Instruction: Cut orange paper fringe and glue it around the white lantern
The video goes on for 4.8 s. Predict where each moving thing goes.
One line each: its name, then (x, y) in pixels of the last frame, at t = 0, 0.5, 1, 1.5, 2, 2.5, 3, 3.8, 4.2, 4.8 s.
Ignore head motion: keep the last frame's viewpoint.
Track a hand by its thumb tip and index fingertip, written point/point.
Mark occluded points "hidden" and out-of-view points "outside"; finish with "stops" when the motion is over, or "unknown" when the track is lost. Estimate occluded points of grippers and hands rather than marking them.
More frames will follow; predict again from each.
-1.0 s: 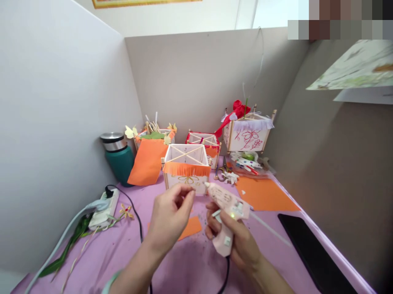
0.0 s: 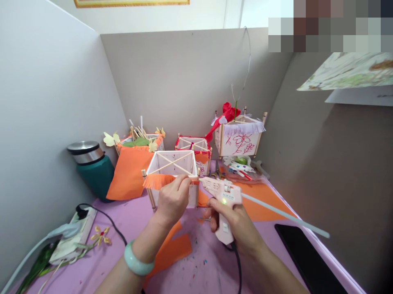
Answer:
pink hot glue gun: (223, 200) (221, 202) (219, 203) (222, 205) (224, 204) (223, 204) (224, 207) (235, 232) (230, 230) (227, 242)
right hand: (209, 198)/(207, 212) (207, 202)/(206, 217) (205, 205)/(208, 221) (206, 206)/(209, 221) (207, 205)/(211, 221) (206, 206)/(211, 222) (208, 206)/(211, 221) (229, 217)/(231, 240) (225, 229)/(231, 243) (192, 193)/(194, 187)

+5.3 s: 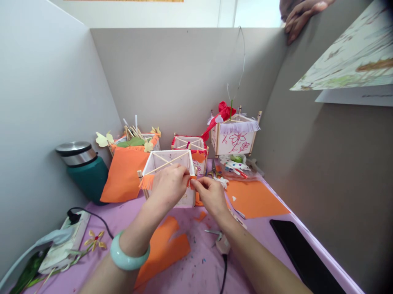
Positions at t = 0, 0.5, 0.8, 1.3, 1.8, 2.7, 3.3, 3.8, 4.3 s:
pink hot glue gun: (225, 240) (225, 240) (225, 240) (225, 240) (225, 240) (225, 240) (225, 240) (234, 236) (256, 239)
left hand: (186, 174)/(187, 179) (186, 173)/(187, 176) (188, 173)/(191, 175) (188, 178)/(192, 178) (161, 177)/(165, 173) (153, 195)/(158, 186) (209, 289)/(210, 291) (229, 249)/(224, 242) (237, 262)/(235, 250)
right hand: (192, 179)/(191, 187) (192, 176)/(194, 186) (192, 176)/(195, 187) (199, 178)/(199, 187) (206, 183)/(200, 180) (209, 198)/(200, 188) (244, 246)/(248, 238) (242, 264)/(241, 272) (235, 235)/(225, 225)

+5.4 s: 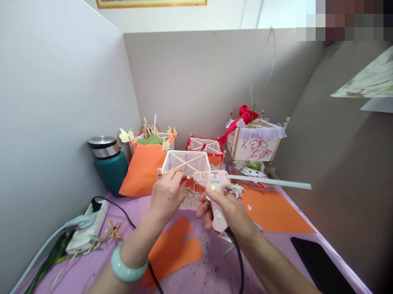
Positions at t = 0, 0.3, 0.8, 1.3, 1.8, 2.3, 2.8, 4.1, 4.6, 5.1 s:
pink hot glue gun: (214, 188) (211, 188) (213, 189) (235, 204) (231, 264) (229, 270) stops
left hand: (182, 180)/(186, 181) (183, 180)/(186, 181) (183, 180)/(185, 181) (185, 178)/(186, 180) (182, 179)/(186, 176) (182, 179)/(184, 176) (182, 177)/(184, 178) (192, 192)/(200, 181) (192, 203)/(205, 191) (191, 195)/(200, 185)
right hand: (204, 187)/(201, 200) (201, 188)/(199, 201) (203, 187)/(203, 204) (222, 207)/(218, 222) (245, 284)/(235, 259) (204, 212)/(200, 193) (198, 200)/(192, 178) (208, 201)/(204, 178) (213, 201)/(209, 179) (215, 203)/(210, 180)

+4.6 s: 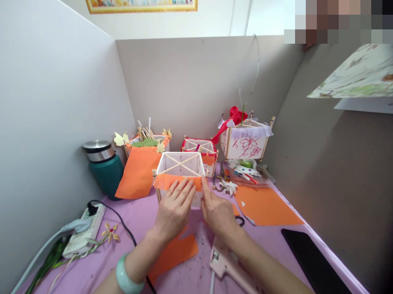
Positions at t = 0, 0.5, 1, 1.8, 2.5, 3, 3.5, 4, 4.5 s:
pink hot glue gun: (224, 261) (224, 261) (224, 261) (222, 256) (244, 242) (250, 225) (232, 208) (198, 186) (192, 184)
black-handled scissors: (238, 223) (238, 223) (238, 223) (238, 223) (208, 249) (200, 237) stops
left hand: (187, 201)/(198, 189) (185, 194)/(194, 183) (184, 198)/(193, 185) (172, 202)/(180, 197) (168, 178)/(172, 174) (192, 223)/(200, 214) (170, 184)/(173, 177) (170, 180)/(173, 179) (168, 179)/(172, 179)
right hand: (207, 199)/(203, 178) (209, 200)/(204, 179) (212, 202)/(205, 182) (234, 256)/(237, 251) (237, 249)/(224, 241) (240, 232)/(229, 224) (218, 213)/(211, 212) (186, 188)/(182, 197) (182, 188)/(181, 203)

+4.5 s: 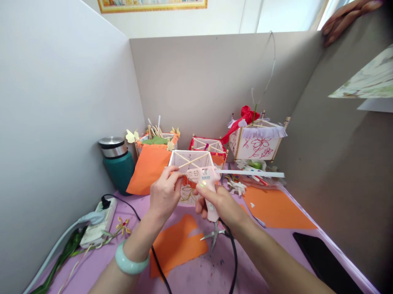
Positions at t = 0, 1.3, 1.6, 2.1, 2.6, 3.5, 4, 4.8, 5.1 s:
pink hot glue gun: (206, 182) (222, 237) (230, 249) (243, 269) stops
left hand: (180, 177)/(184, 177) (178, 180)/(182, 177) (180, 185)/(188, 177) (171, 177)/(167, 169) (171, 175)/(164, 177) (165, 179)/(165, 178) (168, 178)/(169, 181) (170, 178)/(171, 180) (171, 176)/(172, 177)
right hand: (196, 185)/(194, 201) (227, 252)/(224, 245) unknown

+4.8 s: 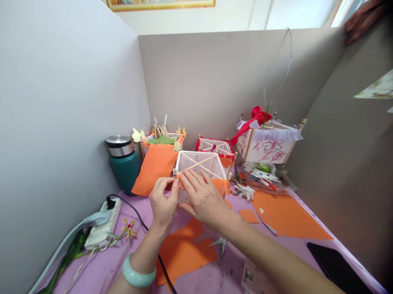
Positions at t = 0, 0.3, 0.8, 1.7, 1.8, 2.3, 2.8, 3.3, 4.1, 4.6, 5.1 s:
left hand: (178, 181)/(179, 183) (179, 178)/(180, 179) (179, 180)/(181, 180) (171, 180)/(171, 178) (184, 182)/(187, 178) (201, 191)/(201, 178) (210, 190)/(210, 179) (185, 169)/(191, 165) (178, 175)/(185, 167) (181, 176)/(186, 175) (183, 173)/(186, 173)
right hand: (179, 204)/(179, 176) (181, 203)/(180, 177) (183, 198)/(180, 177) (211, 203)/(208, 183) (230, 212)/(226, 194) (302, 272)/(289, 254) (279, 244)/(266, 235) (211, 184)/(201, 176) (183, 173)/(182, 176) (188, 177)/(186, 177) (206, 177)/(205, 177)

